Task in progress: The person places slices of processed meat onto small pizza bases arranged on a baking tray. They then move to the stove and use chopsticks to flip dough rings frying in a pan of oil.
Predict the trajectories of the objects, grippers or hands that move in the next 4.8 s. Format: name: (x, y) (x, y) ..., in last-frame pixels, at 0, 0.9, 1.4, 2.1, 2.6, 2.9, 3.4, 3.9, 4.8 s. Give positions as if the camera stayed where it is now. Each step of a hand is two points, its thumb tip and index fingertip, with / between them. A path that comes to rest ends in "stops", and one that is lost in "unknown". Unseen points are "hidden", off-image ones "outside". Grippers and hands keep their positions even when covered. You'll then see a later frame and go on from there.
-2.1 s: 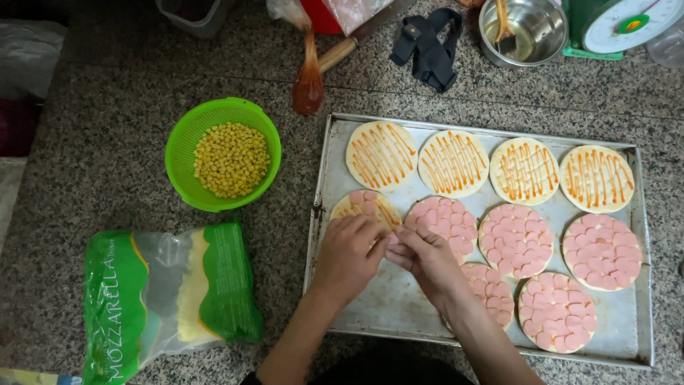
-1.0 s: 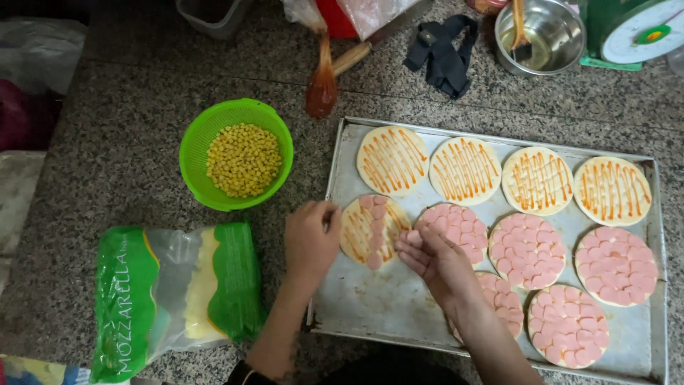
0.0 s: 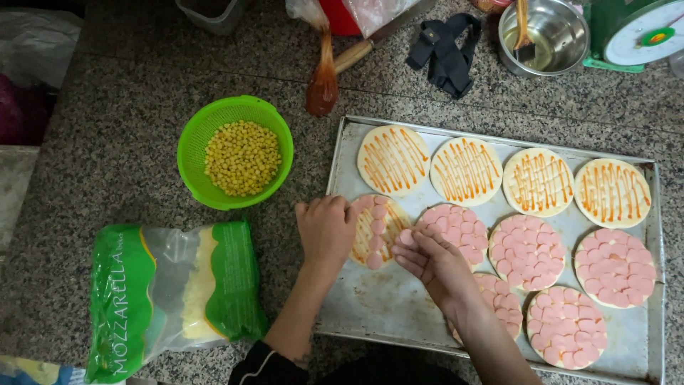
small stack of pink meat slices: (407, 237) (394, 246) (401, 246) hidden hidden hidden hidden hidden hidden
left hand: (353, 206)/(346, 215) (334, 216)/(332, 223) (347, 215)/(337, 230) (340, 231)/(342, 221) (337, 238)/(347, 216) (341, 234)/(347, 215) (341, 232)/(347, 213) (344, 236)/(348, 220) (536, 304)/(538, 288)
right hand: (414, 233)/(410, 234) (406, 241)/(393, 235) (410, 240)/(396, 240) (429, 255)/(414, 249) (455, 283)/(438, 276) (450, 272)/(436, 269) (445, 268)/(431, 265) (454, 273)/(439, 269) outside

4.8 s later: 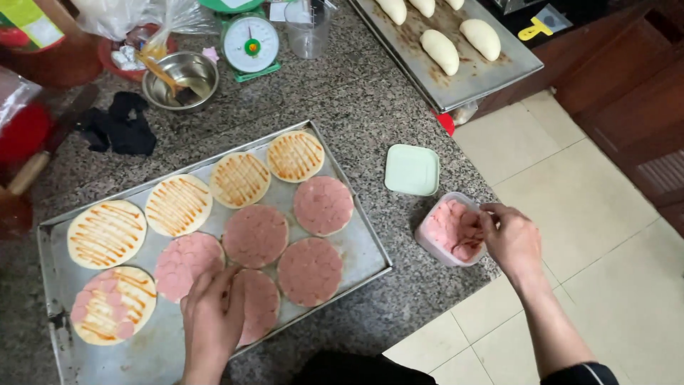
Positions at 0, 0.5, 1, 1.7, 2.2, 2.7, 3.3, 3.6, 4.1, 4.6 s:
pink meat slice: hidden hidden hidden hidden hidden hidden (389, 232) (257, 283) (117, 334) hidden
left hand: (239, 280)/(240, 266) (279, 269)/(279, 255) (290, 277)/(292, 262) (250, 295)/(255, 283) (265, 291)/(269, 281) (286, 284)/(289, 273) (294, 279)/(300, 266) (244, 293)/(249, 285) (116, 339)/(123, 339) (111, 325)/(115, 329)
right hand: (484, 217)/(480, 210) (457, 218)/(446, 204) (459, 222)/(452, 203) (481, 220)/(484, 217) (447, 219)/(446, 210) (442, 223)/(442, 210) (388, 238)/(380, 236) (256, 293)/(260, 294) (181, 321)/(185, 313) (183, 311)/(186, 310)

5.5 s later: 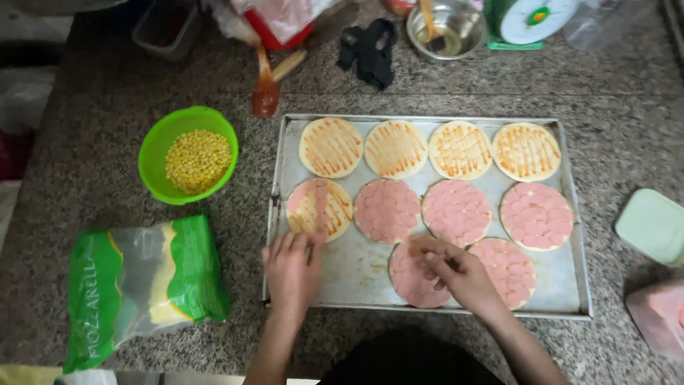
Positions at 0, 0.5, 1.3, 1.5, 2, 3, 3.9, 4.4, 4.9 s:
small stack of pink meat slices: hidden hidden hidden hidden outside outside outside outside (479, 265)
left hand: (320, 243)/(312, 248) (420, 252)/(411, 253) (495, 280)/(489, 278) (495, 281)/(487, 279) (506, 278)/(501, 273) (505, 280)/(499, 274) (513, 282)/(508, 275) (528, 283)/(527, 274) (497, 275)/(498, 266)
right hand: (426, 255)/(420, 247) (682, 313)/(681, 302) (681, 343)/(675, 348) (676, 344)/(670, 344) outside outside outside outside (488, 270)/(480, 264)

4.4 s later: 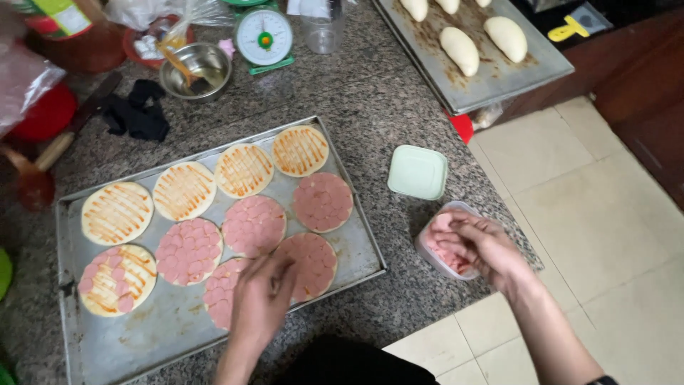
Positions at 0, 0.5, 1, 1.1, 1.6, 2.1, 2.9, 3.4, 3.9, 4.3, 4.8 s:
small stack of pink meat slices: (441, 222) (246, 273) (130, 300) (119, 303) (141, 289) (138, 294) (131, 295) (123, 303) (144, 298) (141, 308) (125, 307)
left hand: (295, 270)/(295, 262) (230, 280)/(234, 271) (85, 318)/(96, 301) (73, 318)/(83, 295) (67, 314)/(73, 315) (80, 302)/(86, 305) (83, 304)/(84, 308) (69, 318)/(76, 321) (98, 307)/(101, 315) (94, 308)/(95, 320) (97, 311)/(98, 309)
right hand: (454, 230)/(440, 220) (253, 274)/(248, 271) (126, 299)/(132, 298) (117, 303)/(123, 298) (128, 298)/(138, 291) (131, 296)/(140, 291) (131, 290)/(129, 296) (121, 299)/(121, 300) (136, 303)/(132, 292) (133, 313)/(145, 304) (123, 302)/(123, 303)

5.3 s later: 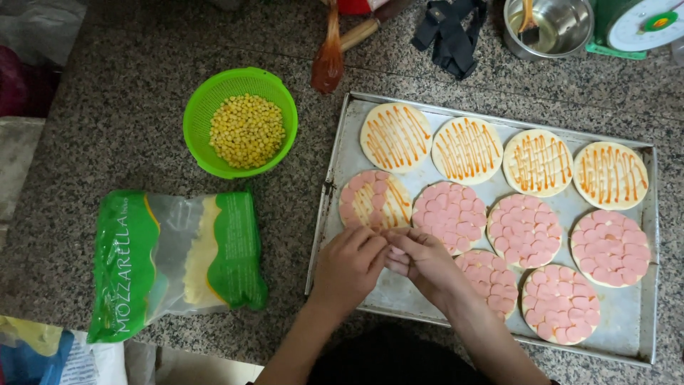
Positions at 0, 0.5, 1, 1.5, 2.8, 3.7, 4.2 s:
left hand: (386, 245)/(381, 249) (366, 233)/(361, 232) (364, 227)/(355, 236) (375, 219)/(369, 220) (382, 213)/(376, 213) (372, 194)/(359, 201) (372, 206)/(361, 210)
right hand: (388, 232)/(387, 239) (403, 227)/(404, 232) (405, 230)/(399, 234) (399, 233)/(387, 231) (404, 223)/(393, 218) (416, 222)/(403, 220) (429, 229)/(415, 228)

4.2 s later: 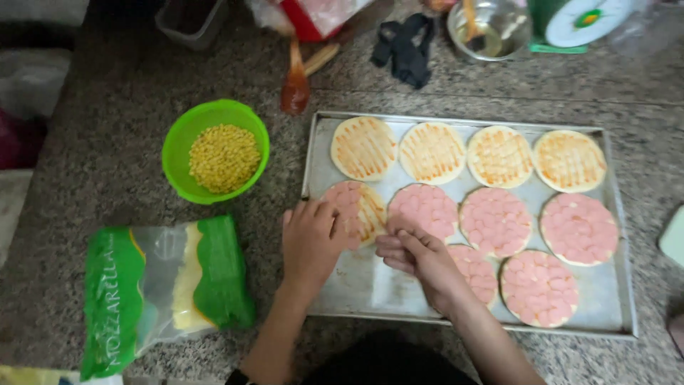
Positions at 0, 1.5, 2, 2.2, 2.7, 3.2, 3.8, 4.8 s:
left hand: (344, 218)/(334, 222) outside outside outside outside outside outside outside
right hand: (401, 233)/(389, 234) outside outside outside outside outside outside outside

